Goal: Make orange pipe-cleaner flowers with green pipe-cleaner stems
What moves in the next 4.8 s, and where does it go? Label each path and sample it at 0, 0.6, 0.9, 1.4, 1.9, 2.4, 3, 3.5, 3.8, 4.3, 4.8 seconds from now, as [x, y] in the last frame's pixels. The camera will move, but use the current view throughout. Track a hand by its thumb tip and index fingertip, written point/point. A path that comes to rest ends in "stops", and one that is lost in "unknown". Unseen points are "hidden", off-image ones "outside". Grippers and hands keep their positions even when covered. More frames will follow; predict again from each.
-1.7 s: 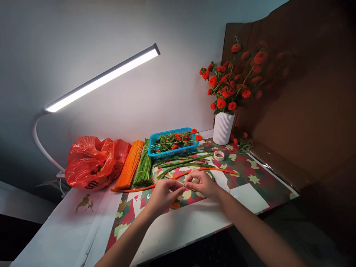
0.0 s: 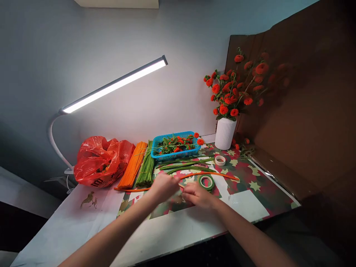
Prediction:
orange pipe-cleaner flower head: [177, 200] [180, 190] [170, 192] [181, 191] [182, 191] [185, 185] [171, 186] [179, 194] [176, 199] [149, 181] [102, 160]
thin wooden stick: hidden hidden hidden hidden hidden hidden [185, 193] [189, 197] [186, 201] [178, 191] [172, 186]
left hand: [176, 184]/[173, 189] [172, 171]/[175, 175] [171, 174]/[174, 178] [176, 180]/[179, 179] [175, 188]/[181, 181] [181, 189]/[182, 181] [178, 191]/[174, 180] [185, 200]/[180, 185] [181, 214]/[183, 193] [156, 187]/[154, 176] [108, 159]/[101, 150]
right hand: [180, 194]/[187, 203] [180, 193]/[176, 180] [188, 182]/[174, 186] [178, 197]/[174, 186] [178, 196]/[175, 185] [183, 192]/[180, 181] [189, 189]/[186, 171] [179, 196]/[178, 195] [178, 201]/[178, 201] [180, 199]/[176, 194] [182, 198]/[177, 197]

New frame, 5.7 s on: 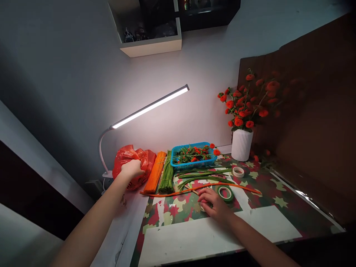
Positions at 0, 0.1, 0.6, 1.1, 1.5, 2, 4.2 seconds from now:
long orange pipe cleaner: [200, 187] [200, 187] [200, 187] [200, 187] [200, 187] [200, 187] [262, 168]
green tape roll: [225, 194] [225, 194] [225, 194] [217, 193] [223, 188] [232, 192] [272, 190]
left hand: [144, 172]/[140, 170] [142, 170]/[139, 170] [132, 153]/[129, 152] [177, 215]/[182, 218] [199, 218]/[206, 211] [197, 202]/[201, 205] [185, 177]/[188, 175]
right hand: [203, 203]/[199, 205] [203, 202]/[199, 205] [205, 198]/[202, 201] [211, 193]/[209, 193] [219, 185]/[217, 186] [234, 186]/[229, 185] [299, 198]/[294, 186]

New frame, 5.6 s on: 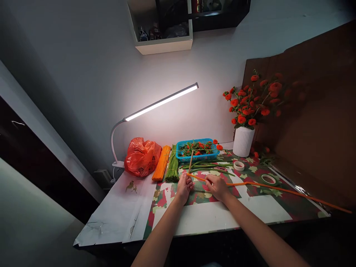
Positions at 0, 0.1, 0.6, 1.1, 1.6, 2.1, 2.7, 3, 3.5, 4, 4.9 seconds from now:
long orange pipe cleaner: [261, 185] [262, 186] [264, 186] [246, 161] [246, 161] [252, 162] [267, 205] [273, 206] [276, 206] [271, 187] [251, 186]
thin wooden stick: [190, 165] [191, 164] [210, 189] [215, 200] [207, 182] [201, 168] [205, 169] [207, 173] [207, 172] [219, 186] [199, 165]
left hand: [187, 171]/[186, 178] [188, 171]/[187, 177] [196, 185]/[192, 187] [204, 191]/[199, 192] [200, 178]/[197, 178] [193, 173]/[192, 175] [196, 175]/[194, 179] [198, 177]/[196, 182] [199, 178]/[199, 187] [206, 187]/[205, 198] [193, 173]/[193, 181]
right hand: [207, 180]/[208, 185] [207, 180]/[209, 186] [208, 175]/[208, 179] [203, 175]/[206, 180] [203, 181]/[204, 188] [206, 184]/[207, 189] [198, 178]/[198, 181] [199, 179]/[198, 179] [201, 181]/[199, 183] [207, 188]/[209, 186] [199, 177]/[196, 176]

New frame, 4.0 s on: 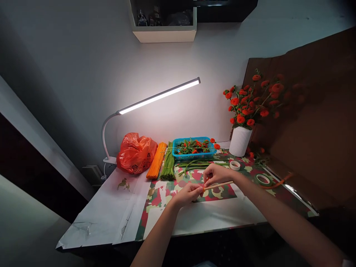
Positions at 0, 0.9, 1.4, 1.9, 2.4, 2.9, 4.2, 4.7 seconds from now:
long orange pipe cleaner: [267, 188] [247, 186] [256, 185] [235, 162] [247, 171] [232, 166] [209, 189] [203, 181]
thin wooden stick: [216, 185] [197, 164] [212, 184] [200, 168] [218, 190] [204, 170] [216, 186] [211, 175]
left hand: [203, 187]/[201, 198] [190, 172]/[190, 181] [199, 187]/[198, 197] [193, 174]/[192, 183] [201, 192]/[200, 204] [194, 177]/[194, 185] [205, 189]/[201, 199] [198, 181]/[196, 190]
right hand: [204, 188]/[206, 186] [196, 176]/[193, 175] [202, 184]/[204, 184] [201, 179]/[204, 185] [207, 185]/[206, 185] [203, 181]/[207, 188] [211, 181]/[215, 184] [211, 179]/[213, 185]

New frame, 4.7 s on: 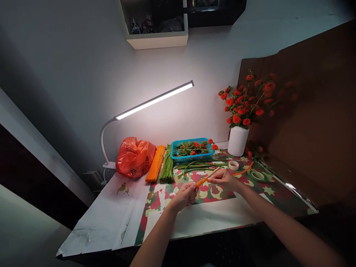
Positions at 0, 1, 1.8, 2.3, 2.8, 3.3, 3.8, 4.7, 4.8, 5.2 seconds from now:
long orange pipe cleaner: [201, 182] [202, 182] [202, 181] [201, 182] [200, 184] [207, 199] [202, 187] [203, 186] [204, 191] [205, 191]
thin wooden stick: [209, 177] [208, 178] [208, 175] [208, 175] [208, 176] [219, 197] [208, 184] [212, 181] [215, 186] [211, 189]
left hand: [196, 183]/[195, 192] [197, 181]/[196, 191] [197, 183]/[196, 191] [197, 183]/[196, 191] [198, 183]/[197, 192] [202, 197]/[201, 208] [200, 185]/[200, 195] [199, 187]/[198, 196] [201, 190]/[200, 201] [203, 192]/[201, 202]
right hand: [208, 180]/[211, 187] [209, 180]/[211, 182] [209, 176]/[205, 175] [205, 178]/[203, 180] [201, 183]/[201, 183] [211, 196]/[210, 195] [208, 184]/[210, 190] [208, 186]/[207, 185] [211, 189]/[209, 188] [208, 184]/[211, 186]

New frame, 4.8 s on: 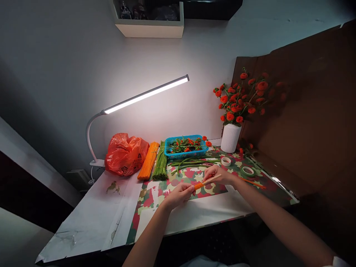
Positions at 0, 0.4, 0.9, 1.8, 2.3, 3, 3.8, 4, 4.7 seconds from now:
long orange pipe cleaner: [198, 186] [198, 186] [193, 177] [202, 191] [194, 177] [190, 175] [195, 185] stops
thin wooden stick: [208, 181] [204, 184] [200, 170] [208, 189] [198, 174] [196, 166] [202, 176] stops
left hand: [195, 186]/[194, 197] [197, 188]/[195, 197] [189, 178]/[188, 186] [199, 190]/[195, 200] [191, 178]/[189, 186] [185, 178]/[185, 187] [192, 188]/[187, 196] stops
right hand: [205, 184]/[203, 184] [202, 180]/[204, 182] [199, 177]/[199, 177] [208, 186]/[207, 187] [198, 170]/[199, 174] [196, 172]/[198, 170] [202, 184]/[199, 179] [202, 184]/[199, 179] [201, 180]/[199, 177]

